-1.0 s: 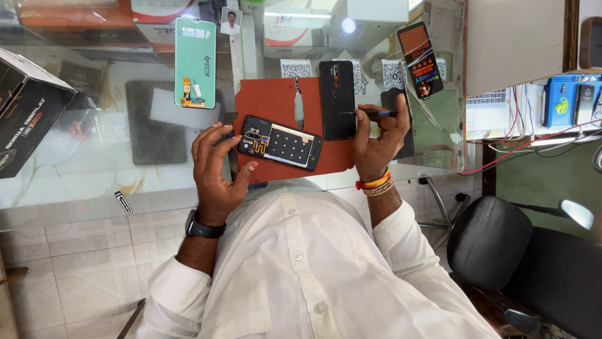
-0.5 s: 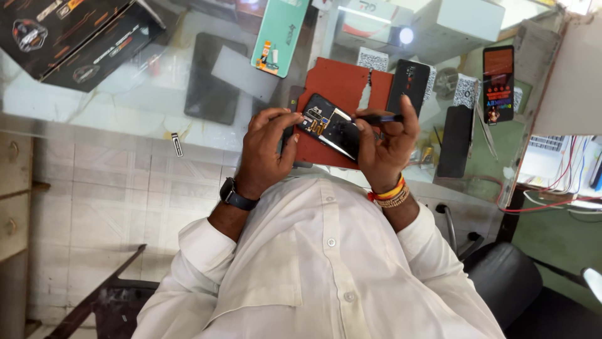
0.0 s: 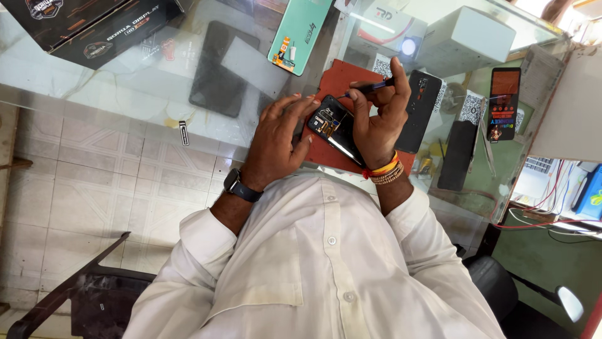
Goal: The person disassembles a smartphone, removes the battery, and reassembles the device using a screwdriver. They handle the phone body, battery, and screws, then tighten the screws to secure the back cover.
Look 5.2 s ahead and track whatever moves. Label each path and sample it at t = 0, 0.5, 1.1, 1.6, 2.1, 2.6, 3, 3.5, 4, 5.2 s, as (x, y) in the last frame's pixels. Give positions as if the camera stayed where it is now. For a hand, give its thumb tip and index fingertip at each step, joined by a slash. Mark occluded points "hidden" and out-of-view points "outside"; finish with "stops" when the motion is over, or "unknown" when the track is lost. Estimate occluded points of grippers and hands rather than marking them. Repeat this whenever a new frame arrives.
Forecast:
small dark blue screwdriver: (371, 88) (369, 85) (367, 86) (361, 90) (357, 92) (349, 94) (347, 94) (350, 92) (350, 95) (347, 90)
left hand: (308, 137)/(309, 96) (311, 136)/(312, 95) (312, 137)/(315, 95) (312, 138)/(315, 97) (313, 138)/(317, 98) (313, 137)/(317, 99) (313, 137)/(317, 100) (313, 137)/(317, 100) (315, 140)/(322, 107) (325, 160)/(324, 147)
right hand: (356, 90)/(395, 60) (353, 87)/(391, 57) (352, 88)/(387, 59) (346, 93)/(377, 67) (343, 93)/(371, 69) (338, 96)/(358, 72) (337, 96)/(357, 71) (339, 94)/(361, 69) (338, 94)/(358, 66) (342, 92)/(351, 59)

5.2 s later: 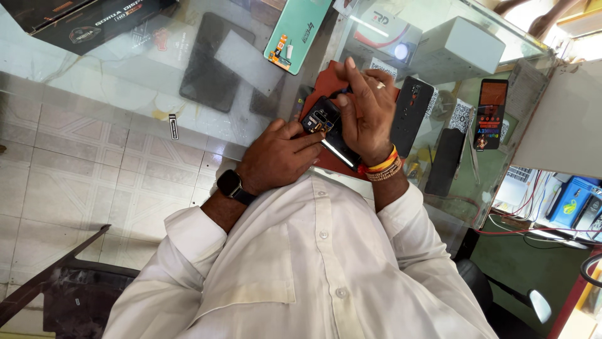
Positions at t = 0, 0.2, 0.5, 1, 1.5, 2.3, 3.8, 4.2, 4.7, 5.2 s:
small dark blue screwdriver: (342, 92) (342, 93) (340, 93) (360, 125) (353, 127) (346, 125) (349, 126) (353, 135) (347, 134) (342, 132)
left hand: (317, 161)/(317, 148) (319, 161)/(319, 145) (317, 160)/(320, 145) (316, 158)/(319, 144) (306, 147)/(312, 131) (317, 126)/(319, 123) (313, 125)/(313, 119) stops
right hand: (337, 94)/(348, 62) (331, 95)/(346, 67) (333, 96)/(347, 67) (349, 126)/(377, 103) (339, 127)/(364, 105) (339, 129)/(351, 109) (341, 130)/(356, 110) (346, 136)/(370, 114) (339, 135)/(358, 117) (330, 146)/(340, 130)

